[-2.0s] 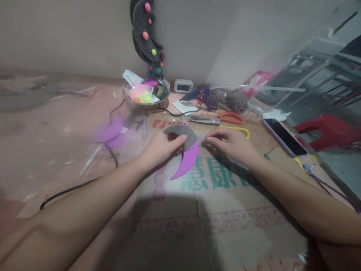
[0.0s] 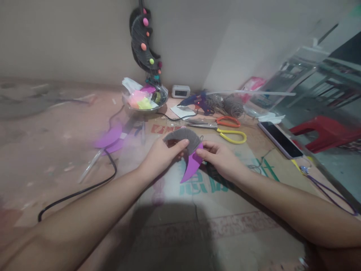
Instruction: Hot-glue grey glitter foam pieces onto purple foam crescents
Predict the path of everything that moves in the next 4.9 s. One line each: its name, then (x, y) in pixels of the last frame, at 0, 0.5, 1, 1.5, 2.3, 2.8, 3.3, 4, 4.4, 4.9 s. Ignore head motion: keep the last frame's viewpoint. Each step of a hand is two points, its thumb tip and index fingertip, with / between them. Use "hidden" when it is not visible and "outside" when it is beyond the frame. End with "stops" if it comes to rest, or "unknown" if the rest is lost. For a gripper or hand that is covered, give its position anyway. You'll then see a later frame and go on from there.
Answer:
left hand: (189, 141)/(187, 143) (190, 142)/(186, 146) (188, 142)/(185, 147) (189, 143)/(186, 148) (191, 146)/(187, 151) (189, 141)/(183, 147) (192, 147)/(187, 152) (195, 153)/(188, 158) (193, 147)/(190, 154) (192, 146)/(187, 156)
right hand: (195, 151)/(193, 151) (197, 148)/(197, 155) (209, 135)/(207, 147) (203, 145)/(200, 145) (203, 145)/(200, 147) (215, 134)/(214, 145) (201, 145)/(202, 150) (198, 151)/(201, 155) (196, 152)/(200, 159) (194, 152)/(198, 158)

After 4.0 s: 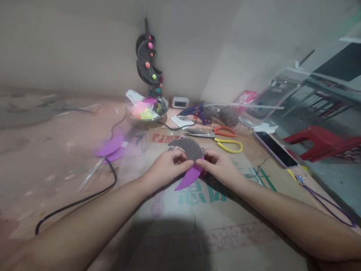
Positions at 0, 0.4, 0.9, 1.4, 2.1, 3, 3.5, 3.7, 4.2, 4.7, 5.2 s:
left hand: (194, 162)/(187, 167) (192, 156)/(189, 162) (191, 155)/(186, 164) (189, 150)/(184, 161) (182, 143)/(179, 151) (179, 141)/(176, 144) (178, 141)/(175, 143) (181, 142)/(176, 146) (177, 140)/(173, 144) (185, 148)/(181, 152) (184, 148)/(182, 153)
right hand: (196, 160)/(199, 164) (194, 161)/(198, 167) (193, 161)/(196, 166) (195, 156)/(199, 164) (201, 150)/(200, 159) (201, 149)/(200, 156) (195, 158)/(196, 162) (197, 154)/(200, 159) (196, 154)/(197, 159) stops

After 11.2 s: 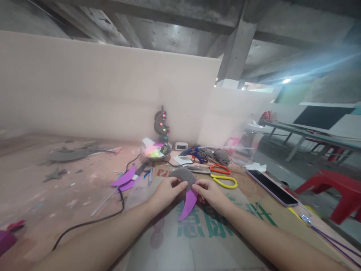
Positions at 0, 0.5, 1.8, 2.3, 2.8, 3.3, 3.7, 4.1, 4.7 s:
grey and purple foam crescent: (191, 187) (191, 188) (189, 187) (192, 186) (191, 183) (184, 177) (186, 178) (185, 177) (181, 171)
blue hot glue gun: (193, 151) (193, 151) (193, 151) (193, 151) (193, 151) (193, 151) (192, 151) (203, 146) (210, 176)
left hand: (189, 182)/(184, 191) (188, 182)/(183, 191) (185, 179)/(180, 189) (186, 180)/(181, 186) (186, 179)/(186, 188) (180, 175)/(177, 176) (179, 174)/(177, 178) (179, 172)/(176, 177) (175, 172)/(171, 176)
right hand: (191, 185)/(194, 192) (190, 185)/(195, 194) (195, 187)/(193, 188) (197, 191)/(197, 194) (203, 194)/(198, 190) (210, 169)/(207, 166) (193, 158)/(194, 154) (200, 154)/(200, 156) (204, 184)/(204, 187)

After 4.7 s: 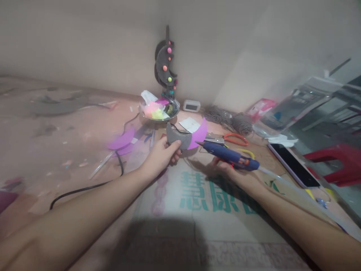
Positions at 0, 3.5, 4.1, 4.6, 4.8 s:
right hand: (218, 162)/(216, 163) (211, 158)/(212, 151) (214, 158)/(217, 156) (217, 158)/(221, 158) (216, 158)/(222, 158)

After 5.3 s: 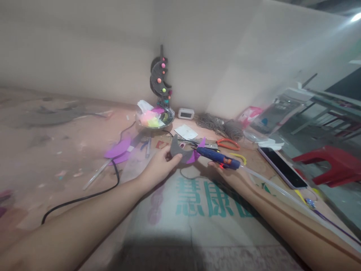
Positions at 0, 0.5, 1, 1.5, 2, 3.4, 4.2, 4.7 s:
grey and purple foam crescent: (190, 155) (190, 154) (192, 154) (191, 154) (188, 143) (192, 158) (197, 159) (202, 169)
blue hot glue gun: (218, 157) (248, 133) (200, 122) (198, 124) (201, 137) stops
left hand: (182, 155)/(180, 156) (182, 153)/(177, 155) (182, 154)/(178, 156) (182, 153)/(178, 156) (185, 153)/(182, 156) (193, 171)/(187, 159) (193, 170)/(187, 163) (197, 181)/(193, 174)
right hand: (210, 162)/(213, 162) (239, 136)/(228, 144) (198, 126)/(199, 127) (201, 130)/(203, 127) (193, 162)/(191, 155) (200, 163)/(203, 173) (215, 154)/(214, 156) (214, 159)/(215, 159)

